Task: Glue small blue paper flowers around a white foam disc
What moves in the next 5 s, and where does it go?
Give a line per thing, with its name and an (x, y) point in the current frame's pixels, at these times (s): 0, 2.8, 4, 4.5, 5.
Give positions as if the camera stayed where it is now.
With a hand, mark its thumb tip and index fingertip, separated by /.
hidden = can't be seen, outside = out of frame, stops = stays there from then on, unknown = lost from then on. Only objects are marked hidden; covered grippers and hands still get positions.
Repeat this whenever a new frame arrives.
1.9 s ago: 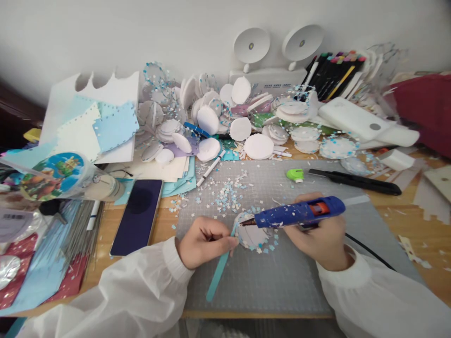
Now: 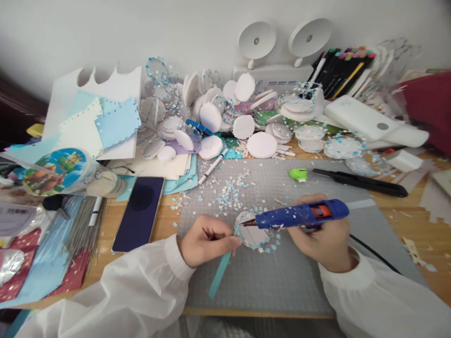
blue hot glue gun: (304, 216) (394, 220) stops
teal tweezers: (223, 261) (224, 261) (277, 199) (279, 204) (282, 205)
white foam disc with blue flower ring: (255, 232) (255, 232) (254, 231) (254, 241) (255, 240)
small blue paper flower: (240, 223) hidden (252, 213) (254, 223) (255, 225)
left hand: (246, 240)/(229, 260) (229, 217)/(231, 239) (247, 223)/(237, 240) (246, 231)/(231, 241) (250, 243)/(233, 243)
right hand: (288, 215)/(295, 212) (260, 296)/(241, 276) (280, 190)/(276, 198) (279, 194)/(278, 203) (276, 202)/(276, 209)

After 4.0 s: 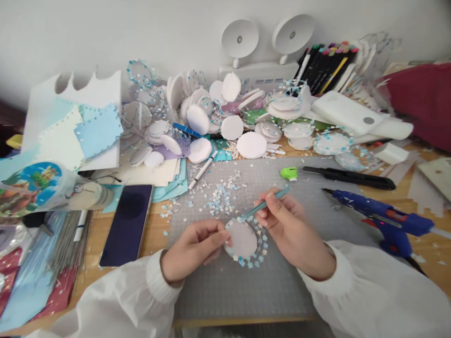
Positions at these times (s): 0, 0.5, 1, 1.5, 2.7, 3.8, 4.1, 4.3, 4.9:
teal tweezers: (265, 204) (267, 209) (270, 210) (269, 212) (259, 215) (261, 203) stops
white foam disc with blue flower ring: (242, 239) (241, 251) (242, 250) (241, 256) (241, 255) (250, 266) (253, 275) (248, 265) (248, 262)
small blue paper flower: (240, 220) (243, 231) (244, 232) (242, 234) (239, 239) hidden hidden hidden hidden
left hand: (235, 231)/(228, 247) (234, 239)/(221, 250) (238, 253)/(223, 252) (239, 252)/(221, 251) (238, 258)/(220, 253) (243, 261)/(225, 256) (243, 251)/(230, 259) (237, 236)/(230, 251) (239, 237)/(230, 249)
right hand: (267, 194)/(265, 202) (265, 199)/(267, 207) (264, 207)/(265, 214) (263, 209)/(263, 214) (254, 205)/(254, 213) (262, 189)/(259, 197) (264, 186)/(264, 195) (264, 186)/(265, 196) (268, 197)/(269, 196)

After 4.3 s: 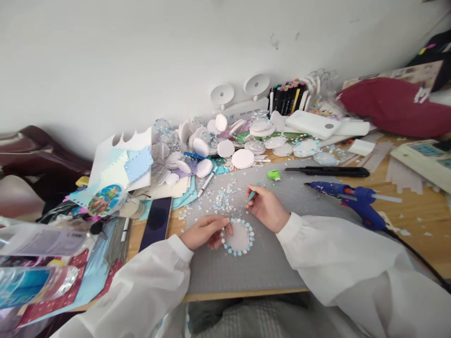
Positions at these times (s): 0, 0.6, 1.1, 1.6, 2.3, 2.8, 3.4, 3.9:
teal tweezers: (250, 197) (250, 197) (246, 190) (258, 187) (254, 184) (255, 187) (250, 188) (248, 189)
white foam disc with blue flower ring: (238, 237) (238, 235) (238, 236) (240, 244) (237, 236) (234, 228) (239, 235) (234, 233)
left hand: (231, 220)/(230, 236) (233, 221)/(230, 234) (232, 221)/(227, 236) (234, 226)/(227, 244) (229, 219)/(226, 243) (226, 216)/(220, 237) stops
right hand: (247, 183)/(251, 191) (253, 192)/(254, 191) (244, 189)/(246, 188) (249, 189)/(254, 186) (245, 187)/(250, 185) (246, 188)/(250, 188) (241, 189)/(246, 189) (239, 189)/(245, 190)

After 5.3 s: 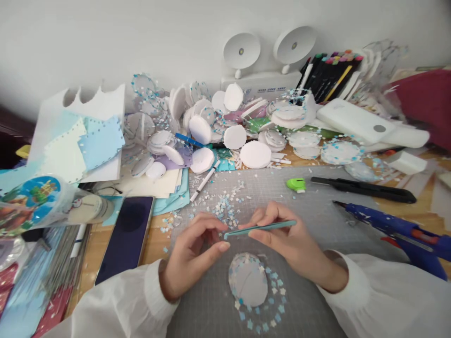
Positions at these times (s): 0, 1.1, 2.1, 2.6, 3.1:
teal tweezers: (261, 228) (264, 224) (260, 235) (275, 217) (445, 276)
small blue paper flower: (226, 236) (231, 229) (224, 242) (241, 219) (343, 241)
left hand: (227, 243)/(229, 230) (216, 232)/(223, 227) (222, 245)/(226, 245) (223, 242)/(228, 242) (206, 267)/(214, 284)
right hand: (252, 231)/(266, 229) (255, 228)/(268, 225) (251, 240)/(265, 238) (270, 218)/(281, 218) (443, 282)/(445, 275)

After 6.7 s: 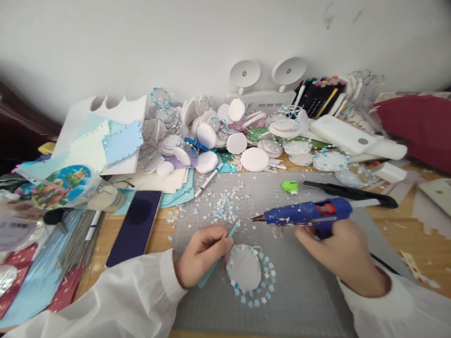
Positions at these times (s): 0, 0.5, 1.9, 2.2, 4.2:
blue hot glue gun: (310, 214) (292, 224) (291, 221) (292, 221) (375, 223)
teal tweezers: (218, 256) (219, 253) (217, 253) (217, 253) (247, 297)
small blue paper flower: (239, 223) (238, 224) (237, 224) (237, 224) (232, 216)
left hand: (234, 235)/(222, 261) (236, 234)/(222, 262) (234, 235)/(221, 263) (234, 235)/(221, 263) (242, 252)/(256, 273)
right hand: (301, 222)/(319, 242) (279, 231)/(294, 247) (283, 227)/(296, 246) (283, 226)/(295, 245) (303, 326)/(289, 315)

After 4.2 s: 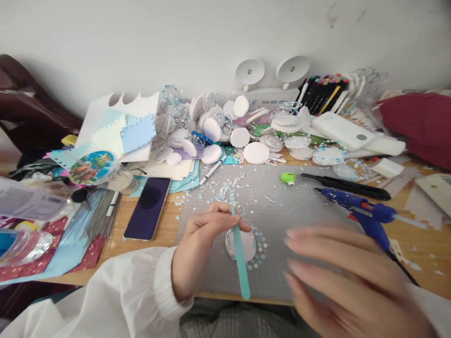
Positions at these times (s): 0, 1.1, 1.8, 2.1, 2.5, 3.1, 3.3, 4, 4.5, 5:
teal tweezers: (239, 249) (272, 198) (264, 204) (264, 204) (261, 203) (263, 197) (271, 188) (280, 183) (288, 173) (275, 190)
white foam disc with blue flower ring: (242, 245) (244, 247) (238, 249) (238, 246) (237, 240) (237, 236) (237, 235) (235, 242) (233, 240) (236, 238)
small blue paper flower: (230, 191) (246, 211) (242, 221) (242, 222) (242, 220) (241, 222) (242, 221) hidden hidden hidden
left hand: (237, 218)/(247, 232) (238, 244)/(241, 228) (236, 238)/(238, 225) (236, 238)/(237, 223) (235, 238)/(235, 221) (235, 240)/(235, 220) (234, 239)/(234, 220) (231, 217)/(232, 217) (232, 224)/(232, 220) (236, 229)/(244, 218)
right hand: (282, 272)/(270, 260) (268, 198)/(275, 201) (260, 204)/(266, 208) (260, 204)/(266, 207) (258, 202)/(264, 207) (264, 193)/(267, 196) (273, 185)/(273, 185) (277, 181)/(282, 184) (293, 171)/(293, 173) (263, 191)/(268, 190)

